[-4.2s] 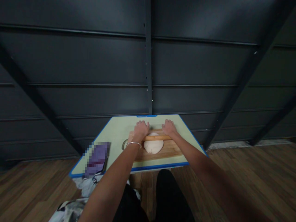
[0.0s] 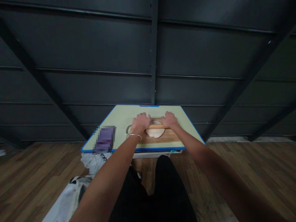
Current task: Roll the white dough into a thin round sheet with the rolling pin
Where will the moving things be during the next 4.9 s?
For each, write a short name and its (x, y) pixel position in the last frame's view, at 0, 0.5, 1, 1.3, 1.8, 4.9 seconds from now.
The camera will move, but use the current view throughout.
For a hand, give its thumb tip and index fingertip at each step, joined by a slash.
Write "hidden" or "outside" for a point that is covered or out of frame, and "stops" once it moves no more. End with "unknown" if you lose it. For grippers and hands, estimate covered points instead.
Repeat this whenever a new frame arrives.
left hand: (149, 115)/(146, 117) (148, 110)/(146, 113) (149, 109)/(147, 110) stops
right hand: (163, 117)/(165, 115) (162, 113)/(163, 110) (160, 111)/(162, 109) (160, 110)/(161, 108) (161, 111)/(162, 109) (159, 118)/(164, 117)

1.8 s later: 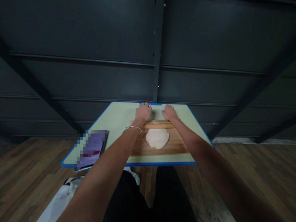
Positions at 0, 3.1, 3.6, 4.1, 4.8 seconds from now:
wooden rolling pin: (157, 126) (158, 131) (158, 133) (159, 136) (156, 137)
right hand: (164, 111)/(165, 108) (162, 121)/(168, 119) (163, 122)/(168, 121) (164, 129)/(167, 127) (161, 131)/(161, 126)

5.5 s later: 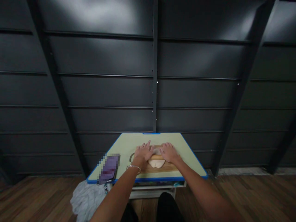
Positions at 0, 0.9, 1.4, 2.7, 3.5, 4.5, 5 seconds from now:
wooden rolling pin: (157, 157) (157, 155) (158, 153) (159, 154) (159, 156) (160, 160) (160, 162)
left hand: (153, 147)/(151, 143) (150, 139)/(148, 142) (151, 136)/(150, 139) (154, 139)/(150, 139) unknown
right hand: (160, 149)/(162, 148) (161, 140)/(163, 140) (162, 136)/(162, 136) (160, 141)/(162, 140) (160, 145)/(163, 142) (162, 154)/(162, 148) (162, 160)/(161, 152)

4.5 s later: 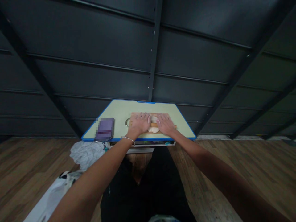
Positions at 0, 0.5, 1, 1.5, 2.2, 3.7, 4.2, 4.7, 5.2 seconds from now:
wooden rolling pin: (154, 125) (154, 127) (154, 128) (153, 129) (152, 128) (171, 104) (167, 106) (167, 107) (155, 114)
white dough: (154, 124) (154, 124) (154, 124) (154, 124) (154, 124) (152, 111) (154, 109) (155, 119) (151, 119)
left hand: (150, 118)/(150, 117) (150, 122)/(148, 119) (150, 125)/(146, 120) (153, 132)/(148, 123) (152, 133)/(151, 124) (147, 106)/(143, 110) (153, 106)/(148, 105) (148, 119)/(151, 119) (139, 113)/(144, 111)
right hand: (157, 120)/(156, 115) (156, 125)/(156, 118) (156, 129)/(156, 122) (154, 133)/(156, 124) (154, 133)/(154, 126) (173, 110)/(173, 110) (169, 111)/(169, 112) (169, 111)/(169, 111) (160, 117)/(162, 116)

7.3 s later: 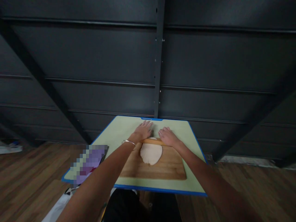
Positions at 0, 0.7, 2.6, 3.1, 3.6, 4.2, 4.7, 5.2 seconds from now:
wooden rolling pin: (155, 142) (155, 144) (159, 145) (159, 146) (158, 148) (158, 152) (156, 155) (155, 153)
left hand: (150, 131)/(152, 126) (152, 126)/(151, 126) (152, 132)/(153, 129) (151, 135)/(152, 132) (152, 136)/(151, 132) (151, 137)/(150, 132) (149, 142)/(150, 138) (146, 147)/(145, 141)
right hand: (159, 135)/(159, 136) (156, 134)/(157, 132) (155, 137)/(158, 136) (155, 139)/(159, 138) (156, 141)/(159, 140) (154, 146)/(158, 138) (154, 153)/(155, 143) (158, 144)/(161, 142)

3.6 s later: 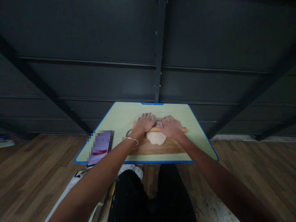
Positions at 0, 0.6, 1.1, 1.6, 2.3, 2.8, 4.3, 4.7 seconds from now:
left hand: (154, 119)/(153, 116) (155, 120)/(153, 115) (154, 124)/(153, 120) (152, 128)/(149, 124) (148, 122)/(145, 126) (148, 115)/(145, 119) (149, 117)/(147, 113) (147, 122)/(146, 117)
right hand: (160, 123)/(162, 122) (159, 127)/(162, 120) (159, 133)/(159, 124) (163, 125)/(165, 124) (165, 124)/(166, 126) (164, 113)/(166, 117) (159, 122)/(159, 116) (157, 126)/(151, 121)

